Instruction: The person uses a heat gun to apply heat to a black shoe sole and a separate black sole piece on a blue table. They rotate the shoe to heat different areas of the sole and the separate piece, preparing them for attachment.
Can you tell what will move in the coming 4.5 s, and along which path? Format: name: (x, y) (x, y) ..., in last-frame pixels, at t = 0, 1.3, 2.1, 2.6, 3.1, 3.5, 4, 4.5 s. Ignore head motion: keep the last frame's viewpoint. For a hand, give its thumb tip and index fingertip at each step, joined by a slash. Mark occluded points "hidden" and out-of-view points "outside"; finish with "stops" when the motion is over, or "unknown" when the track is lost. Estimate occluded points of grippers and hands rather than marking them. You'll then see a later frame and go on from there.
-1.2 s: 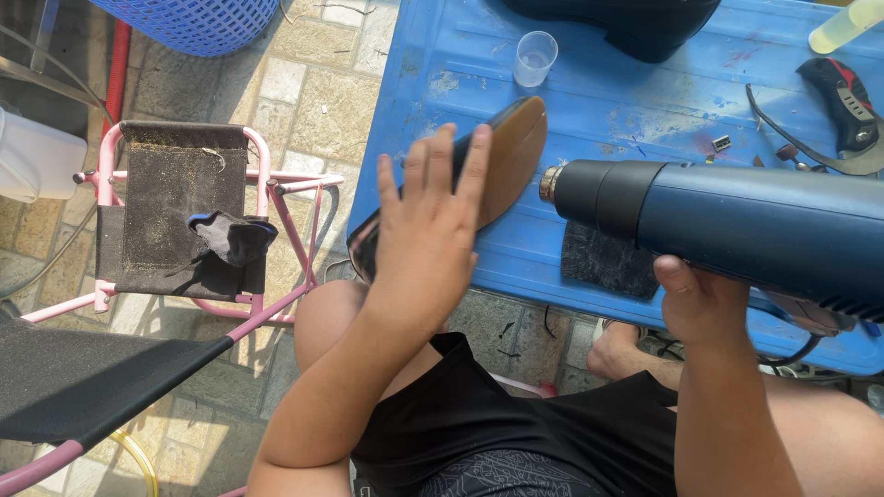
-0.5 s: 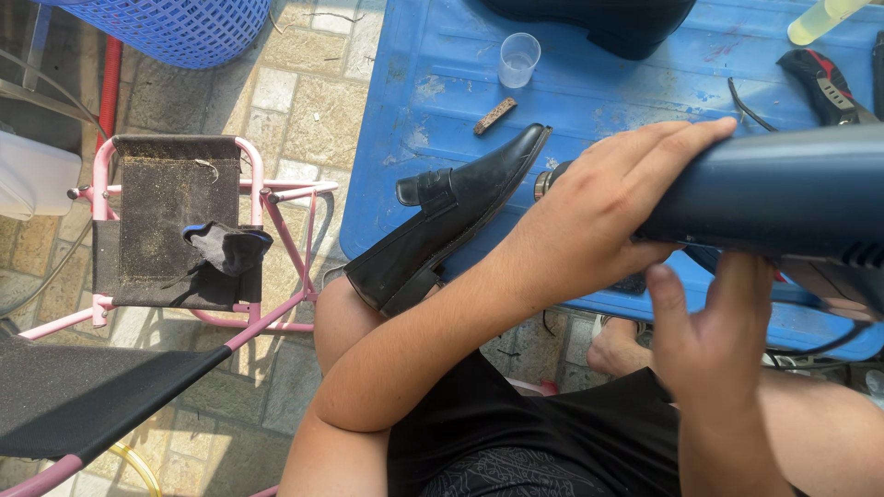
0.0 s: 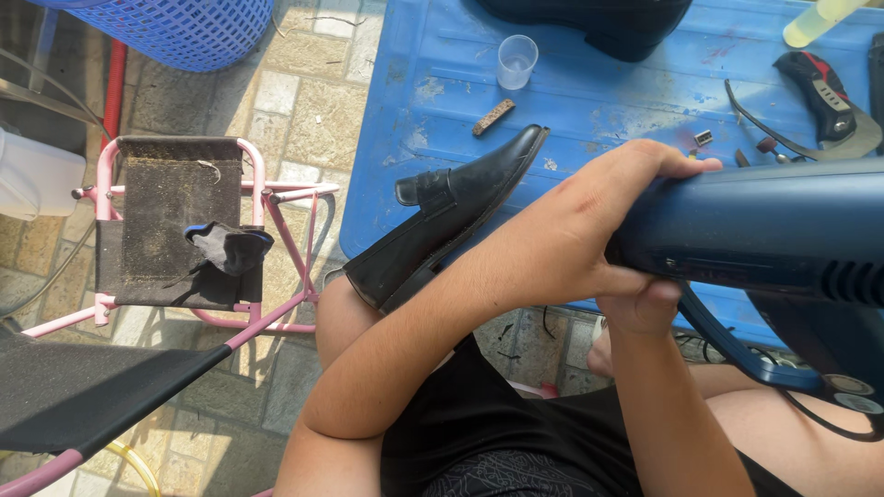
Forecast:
blue heat gun: (773, 232) (794, 251) (698, 247) (709, 194) (718, 214) (683, 201) (690, 253) (730, 177)
black loafer with tan sole: (442, 218) (442, 218) (446, 197) (444, 198) (443, 193) stops
left hand: (662, 286)/(715, 155) (613, 241)/(648, 152) (423, 250)/(441, 136) (425, 246)/(435, 139) (426, 245)/(405, 139) (427, 250)/(411, 151) stops
right hand: (680, 296)/(653, 188) (743, 312)/(733, 295) (681, 300)/(683, 260) (682, 256)/(686, 237) (694, 275)/(695, 246) (655, 263)/(671, 223) (674, 305)/(685, 267) (715, 237)/(712, 244)

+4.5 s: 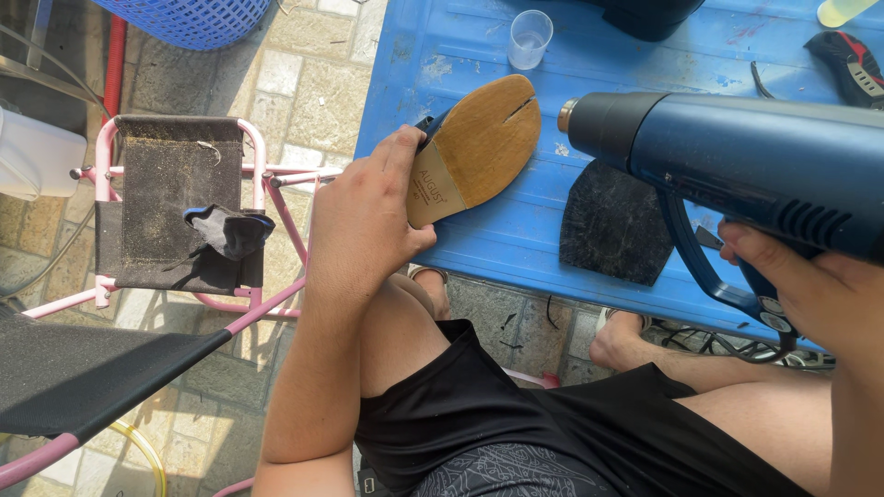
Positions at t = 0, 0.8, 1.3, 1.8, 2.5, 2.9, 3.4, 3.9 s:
blue heat gun: (753, 166) (688, 181) (660, 257) (702, 232) (689, 171) (657, 256) (710, 232) (715, 172)
black loafer with tan sole: (442, 177) (439, 183) (440, 185) (428, 197) (424, 201) stops
left hand: (426, 234)/(412, 131) (431, 240)/(411, 134) (428, 242)/(408, 137) (419, 254)/(392, 156) (423, 263)/(391, 159) (422, 261)/(392, 156) (423, 267)/(389, 154) (428, 283)/(367, 188)
right hand: (734, 229)/(730, 236) (662, 249)/(684, 200) (646, 316)/(652, 283) (678, 293)/(688, 256) (658, 245)/(679, 209) (641, 310)/(642, 271) (692, 287)/(705, 245) (689, 244)/(702, 225)

